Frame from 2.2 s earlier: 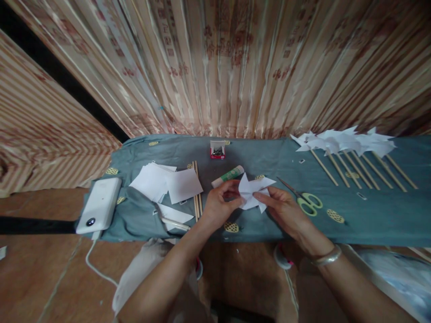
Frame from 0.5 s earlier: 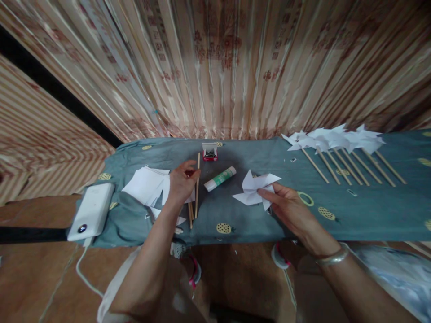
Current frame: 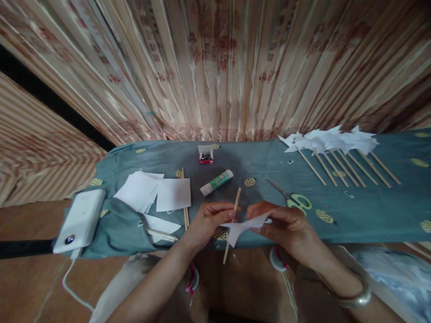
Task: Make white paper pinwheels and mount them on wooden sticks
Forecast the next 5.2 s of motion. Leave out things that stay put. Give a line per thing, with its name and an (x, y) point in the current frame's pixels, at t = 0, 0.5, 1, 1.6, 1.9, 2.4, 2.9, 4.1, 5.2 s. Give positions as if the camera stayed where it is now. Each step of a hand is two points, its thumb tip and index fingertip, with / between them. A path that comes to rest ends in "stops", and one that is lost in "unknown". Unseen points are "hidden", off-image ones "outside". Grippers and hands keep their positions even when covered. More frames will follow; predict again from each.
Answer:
white paper pinwheel: (245, 227) (253, 227) (264, 225) (265, 225) (266, 225) (265, 220) (256, 213) (242, 228) (242, 225)
wooden stick: (232, 225) (244, 234) (249, 232) (249, 234) (249, 234) (241, 238) (246, 256) (237, 280) (247, 276)
left hand: (239, 212)/(241, 211) (250, 225)/(252, 232) (260, 229)/(257, 238) (258, 231)/(255, 241) (259, 230)/(255, 241) (255, 224)/(250, 244) (259, 235)/(257, 238) (246, 246)/(249, 247) (251, 258)/(256, 265)
right hand: (252, 228)/(251, 228) (265, 225)/(254, 221) (281, 230)/(268, 215) (283, 230)/(271, 214) (286, 230)/(273, 215) (273, 217)/(266, 214) (257, 211)/(252, 212) unknown

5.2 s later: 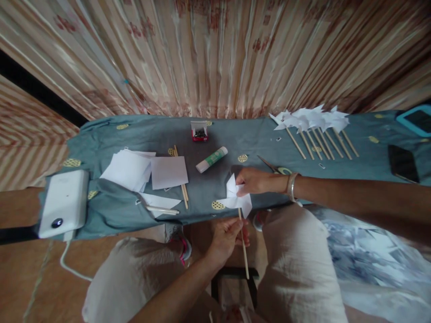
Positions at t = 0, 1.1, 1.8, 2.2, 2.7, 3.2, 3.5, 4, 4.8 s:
white paper pinwheel: (236, 196) (236, 196) (239, 188) (242, 173) (249, 168) (247, 173) (244, 178) (242, 193) (242, 196)
wooden stick: (242, 234) (243, 234) (243, 230) (242, 215) (246, 205) (248, 209) (248, 217) (245, 232) (246, 235)
left hand: (247, 219)/(249, 225) (247, 220)/(249, 225) (248, 213)/(249, 217) (250, 198)/(250, 205) (254, 190)/(253, 199) (256, 195)/(253, 202) (254, 202)/(252, 208) (251, 216)/(251, 223) (251, 216)/(251, 225)
right hand: (240, 195)/(244, 196) (239, 194)/(243, 195) (241, 189)/(243, 188) (253, 162)/(246, 158) (261, 163)/(253, 160) (258, 176)/(250, 171) (256, 182)/(250, 185) (261, 183)/(259, 185) (242, 195)/(253, 191)

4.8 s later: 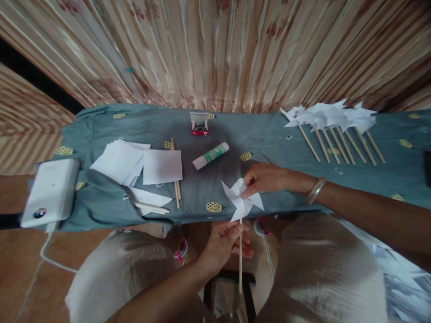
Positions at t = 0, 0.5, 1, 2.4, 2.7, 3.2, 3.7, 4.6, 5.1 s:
white paper pinwheel: (241, 198) (241, 198) (241, 198) (241, 197) (240, 197) (248, 167) (250, 140) stops
wooden stick: (241, 244) (241, 244) (237, 242) (236, 244) (237, 244) (242, 215) (246, 180) stops
left hand: (248, 224)/(248, 232) (247, 224)/(248, 232) (244, 222)/(245, 235) (242, 219)/(248, 233) (242, 222)/(247, 235) (252, 198)/(254, 209) (256, 164)/(254, 176) stops
right hand: (241, 198)/(254, 193) (240, 199)/(254, 193) (240, 197)/(252, 195) (240, 197)/(253, 195) (240, 199)/(254, 194) (273, 145)/(264, 156) (269, 145)/(267, 156) (250, 161)/(248, 169) (246, 162)/(247, 170)

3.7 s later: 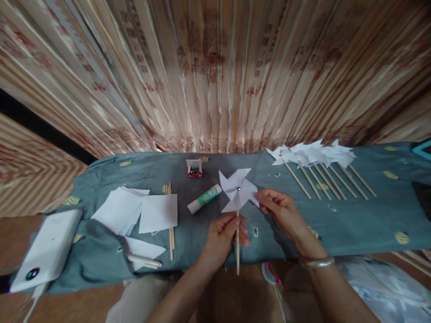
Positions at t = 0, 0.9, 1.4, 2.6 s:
right hand: (255, 195)/(257, 202) (239, 212)/(240, 217) (236, 213)/(239, 218) (259, 178)/(259, 178)

